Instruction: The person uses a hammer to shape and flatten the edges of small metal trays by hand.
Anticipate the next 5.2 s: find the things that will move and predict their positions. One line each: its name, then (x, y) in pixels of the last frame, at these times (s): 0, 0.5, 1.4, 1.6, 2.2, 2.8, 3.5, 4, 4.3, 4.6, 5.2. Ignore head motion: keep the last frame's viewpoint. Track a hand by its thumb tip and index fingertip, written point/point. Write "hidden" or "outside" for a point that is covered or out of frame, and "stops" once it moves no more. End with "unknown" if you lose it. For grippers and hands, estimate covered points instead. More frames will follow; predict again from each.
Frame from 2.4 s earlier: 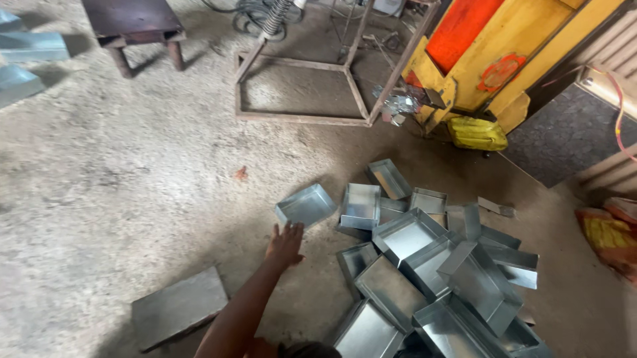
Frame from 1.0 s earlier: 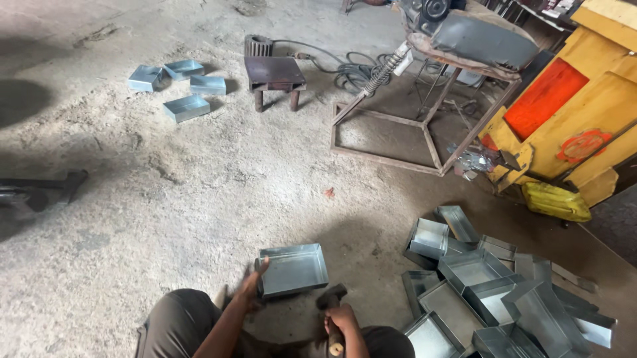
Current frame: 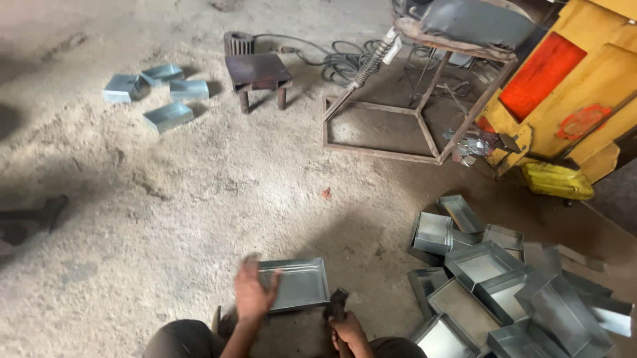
galvanized metal tray: (292, 284) (294, 263) (291, 265) (290, 280) (291, 281) (292, 256) (286, 270) (289, 285) (292, 299) (296, 270) (293, 280)
wooden-handled hammer: (338, 315) (356, 272) (338, 283) (345, 268) (343, 284) (357, 271) (329, 287) (327, 270) (343, 302) (350, 289) (347, 266)
left hand: (280, 271)/(256, 255) (293, 263)/(279, 235) (292, 274)/(278, 241) (287, 296)/(276, 257) (270, 265)/(269, 249) (297, 265)/(277, 234) (294, 275)/(281, 258) (301, 295)/(283, 274) (280, 290)/(276, 270) (287, 270)/(288, 265) (292, 279)/(285, 267)
right hand: (326, 313)/(334, 316) (353, 296)/(365, 274) (334, 297)/(340, 281) (343, 282)/(353, 263) (338, 292)/(346, 276) (350, 287)/(364, 265) (326, 302)/(338, 281) (324, 282)/(336, 258) (339, 312)/(348, 293) (344, 303)/(353, 284) (340, 279)/(350, 260)

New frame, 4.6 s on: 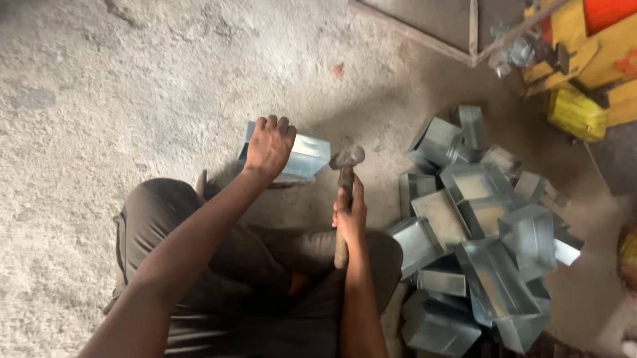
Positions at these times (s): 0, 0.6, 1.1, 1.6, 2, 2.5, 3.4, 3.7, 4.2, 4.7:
wooden-handled hammer: (345, 182) (352, 160) (326, 168) (388, 173) (395, 159) (366, 166) (298, 140) (273, 151) (334, 164) (318, 170)
left hand: (281, 152)/(282, 147) (286, 162)/(280, 149) (280, 151)/(279, 141) (241, 161)/(241, 143) (244, 164)/(246, 146) (250, 167)/(246, 148) (256, 174)/(250, 155) (253, 166)/(244, 148) (249, 167)/(248, 153) (249, 167)/(247, 157)
right hand: (338, 194)/(349, 178) (342, 172)/(356, 155) (317, 179)/(322, 171) (366, 174)/(388, 161) (373, 174)/(375, 168) (346, 180)/(349, 176) (282, 161)/(296, 149) (284, 175)/(291, 136) (323, 184)/(341, 158) (325, 181)/(341, 156)

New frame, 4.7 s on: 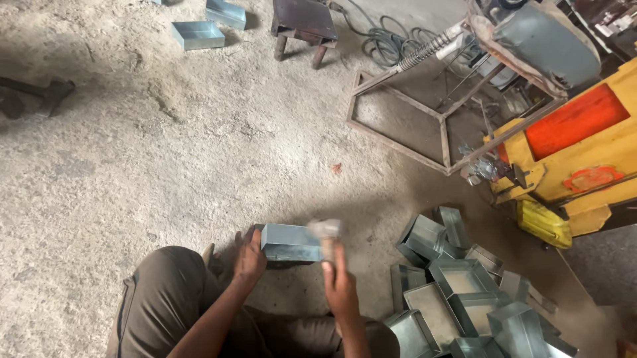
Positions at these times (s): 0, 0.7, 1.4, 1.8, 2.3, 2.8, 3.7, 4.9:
galvanized metal tray: (294, 244) (297, 242) (297, 237) (303, 231) (301, 229) (295, 227) (281, 239) (291, 225)
wooden-handled hammer: (327, 249) (359, 244) (389, 250) (422, 243) (362, 225) (363, 247) (331, 236) (371, 238)
left hand: (257, 244)/(255, 235) (256, 245)/(257, 229) (259, 234)/(262, 216) (291, 214)/(296, 202) (288, 213)/(292, 204) (276, 217)/(267, 196) (283, 237)/(282, 229) (276, 225)/(274, 203)
right hand: (333, 259)/(348, 238) (348, 259)/(367, 238) (389, 269)/(388, 255) (404, 259)/(420, 238) (357, 245)/(371, 223) (357, 266)/(370, 248) (329, 257)/(337, 245) (364, 266)/(384, 241)

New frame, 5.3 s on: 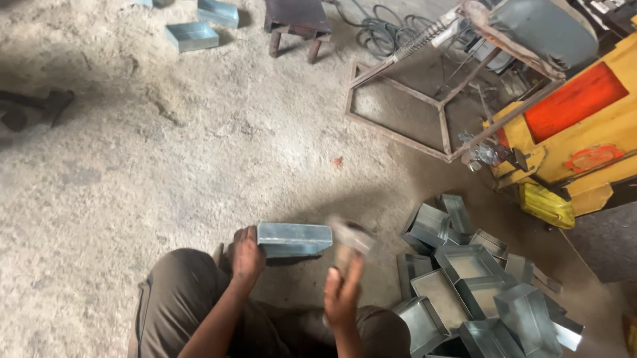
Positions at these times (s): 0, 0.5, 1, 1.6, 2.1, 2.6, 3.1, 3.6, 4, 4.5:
wooden-handled hammer: (346, 254) (303, 253) (311, 233) (302, 253) (321, 264) (359, 260) (303, 251) (316, 253) (426, 240) (368, 224)
left hand: (255, 245)/(252, 230) (259, 251)/(255, 235) (262, 255)/(261, 246) (267, 259)/(264, 248) (266, 260)/(263, 246) (259, 253)/(256, 235) (260, 253)/(257, 238) (264, 248)/(261, 231) (291, 220)/(292, 215) (288, 223)/(291, 215)
right hand: (333, 271)/(357, 250) (298, 271)/(315, 248) (306, 266)/(325, 236) (297, 282)/(314, 254) (311, 285)/(331, 263) (345, 276)/(368, 254) (300, 274)/(312, 249) (315, 283)/(326, 256) (404, 270)/(442, 247) (363, 254)/(380, 226)

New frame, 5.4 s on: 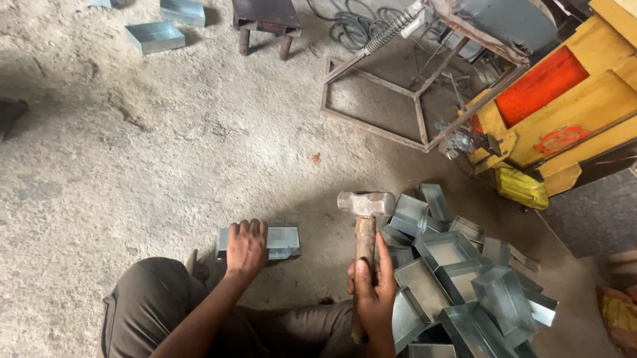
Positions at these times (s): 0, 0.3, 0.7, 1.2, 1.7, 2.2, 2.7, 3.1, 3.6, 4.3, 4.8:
galvanized metal tray: (267, 243) (293, 238) (283, 242) (285, 241) (262, 242) (269, 243) (271, 236) (285, 234) (282, 226) (291, 239) (277, 231)
wooden-handled hammer: (365, 236) (385, 225) (274, 223) (290, 235) (338, 233) (316, 244) (318, 242) (329, 241) (345, 222) (294, 227) (326, 234)
left hand: (258, 240)/(259, 229) (260, 242)/(257, 227) (267, 256)/(259, 243) (265, 253)/(260, 243) (261, 241)/(262, 224) (267, 236)/(266, 223) (234, 245)/(221, 225) (268, 230)/(267, 211) (256, 238)/(252, 222) (259, 244)/(263, 237) (264, 238)/(267, 220)
right hand: (360, 264)/(376, 236) (375, 263)/(405, 229) (281, 254)/(286, 221) (291, 267)/(303, 239) (334, 263)/(349, 238) (313, 267)/(326, 247) (316, 264)/(327, 244) (324, 268)/(338, 244) (334, 264)/(362, 231) (296, 265)/(309, 231) (324, 263)/(338, 238)

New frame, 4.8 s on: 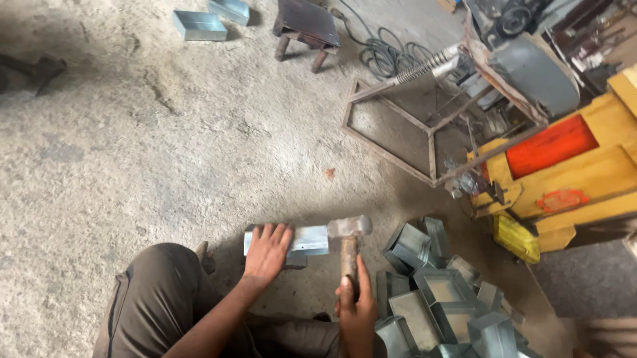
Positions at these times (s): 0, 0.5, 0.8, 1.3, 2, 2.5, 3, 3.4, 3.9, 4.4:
galvanized metal tray: (293, 241) (291, 247) (292, 248) (292, 245) (278, 250) (275, 251) (278, 227) (278, 222) (279, 224) (265, 240)
wooden-handled hammer: (349, 252) (337, 258) (338, 266) (337, 265) (348, 268) (329, 263) (331, 273) (334, 262) (316, 266) (327, 286)
left hand: (280, 246)/(285, 229) (286, 248)/(290, 233) (284, 245)/(288, 233) (284, 245)/(289, 229) (259, 239)/(251, 225) (255, 246)/(250, 239) (261, 222)/(256, 209) (259, 221)/(255, 204) (261, 222)/(258, 205) (252, 234)/(226, 222)
right hand: (344, 280)/(359, 257) (333, 278)/(345, 259) (335, 287)/(344, 268) (335, 284)/(343, 264) (342, 286)/(355, 269) (327, 281)/(336, 263) (327, 291)/(338, 273) (330, 284)/(344, 264) (313, 288)/(324, 268) (324, 289)/(330, 286)

